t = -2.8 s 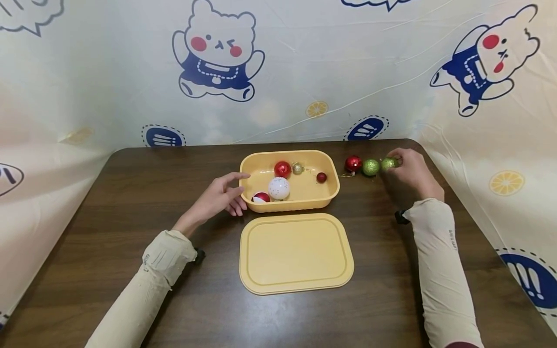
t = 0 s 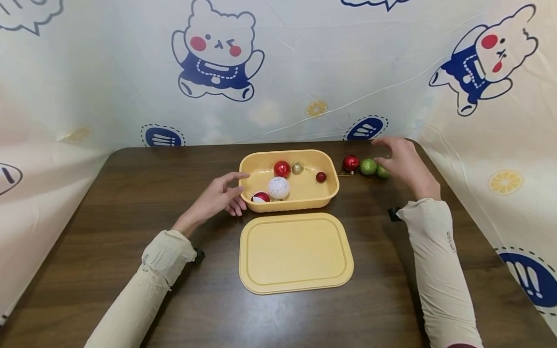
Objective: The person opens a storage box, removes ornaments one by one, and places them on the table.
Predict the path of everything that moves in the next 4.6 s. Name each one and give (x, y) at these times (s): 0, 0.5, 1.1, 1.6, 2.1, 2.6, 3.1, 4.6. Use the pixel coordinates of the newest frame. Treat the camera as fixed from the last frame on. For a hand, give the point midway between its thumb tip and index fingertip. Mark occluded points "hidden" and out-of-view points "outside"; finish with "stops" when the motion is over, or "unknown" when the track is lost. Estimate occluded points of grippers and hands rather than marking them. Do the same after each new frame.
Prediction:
small dark red ball ornament: (321, 177) (321, 177) (321, 177) (317, 178) (313, 180) (309, 181) (307, 182) (323, 159)
right hand: (367, 152) (352, 152) (321, 159) (303, 170) (301, 178) (299, 183) (298, 184) (313, 159)

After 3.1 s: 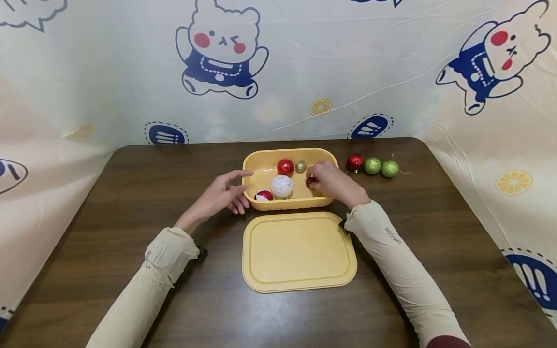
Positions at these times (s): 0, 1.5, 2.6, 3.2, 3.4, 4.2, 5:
small dark red ball ornament: (311, 181) (327, 158) (354, 166) (359, 173) stops
right hand: (301, 183) (317, 158) (344, 166) (346, 175) (348, 174) (347, 166) (321, 159)

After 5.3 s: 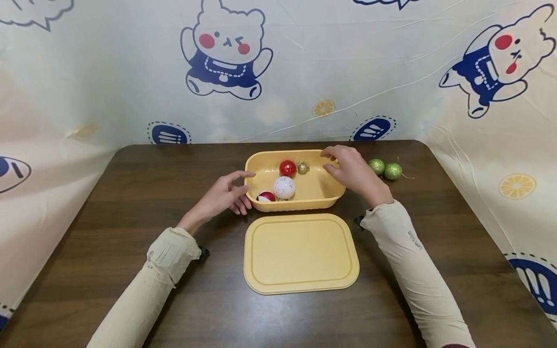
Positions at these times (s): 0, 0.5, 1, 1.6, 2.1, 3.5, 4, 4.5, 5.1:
small gold ball ornament: (303, 167) (303, 167) (307, 174) (309, 173) (311, 170) (319, 165) (328, 164) (346, 163) (369, 163)
right hand: (314, 162) (297, 169) (297, 179) (296, 174) (298, 172) (302, 158) (314, 164) (334, 164) (358, 164)

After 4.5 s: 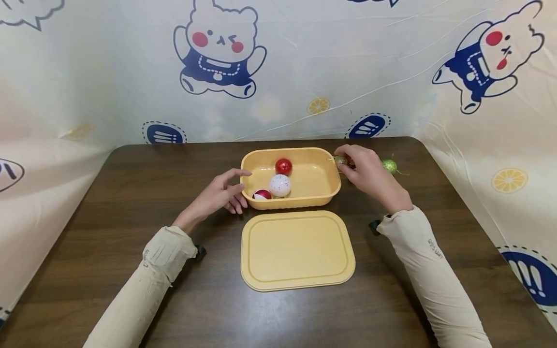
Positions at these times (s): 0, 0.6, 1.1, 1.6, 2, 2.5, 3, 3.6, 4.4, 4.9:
small gold ball ornament: (340, 160) (363, 160) (368, 165) (368, 175) (366, 177) (366, 177) (366, 176) hidden hidden (367, 176)
right hand: (329, 161) (353, 161) (362, 165) (360, 174) (360, 176) (363, 172) (362, 169) (346, 163) (308, 158) (284, 164)

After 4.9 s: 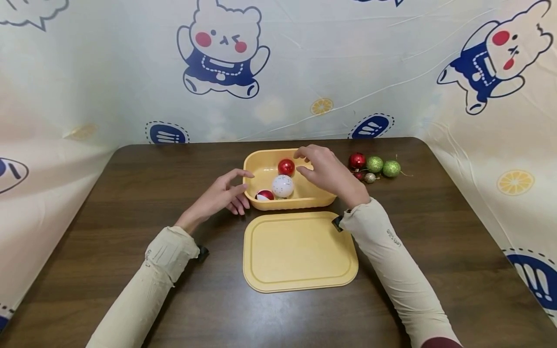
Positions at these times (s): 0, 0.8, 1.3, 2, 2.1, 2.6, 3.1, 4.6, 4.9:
large white ball ornament: (283, 187) (283, 187) (283, 186) (291, 176) (291, 175) (293, 174) (300, 176) (337, 171) (356, 167)
right hand: (287, 165) (272, 182) (271, 185) (280, 175) (280, 175) (282, 173) (288, 176) (328, 170) (348, 165)

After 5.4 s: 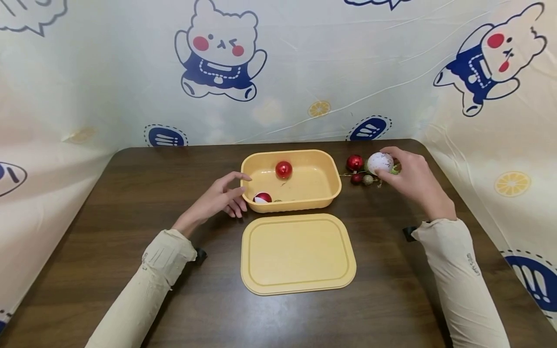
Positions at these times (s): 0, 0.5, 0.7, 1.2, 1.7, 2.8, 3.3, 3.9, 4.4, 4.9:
large white ball ornament: (380, 164) (384, 177) stops
right hand: (372, 162) (376, 175) (377, 175) (377, 176) (379, 175) (355, 172) (325, 170) (303, 174) (286, 178) (271, 183)

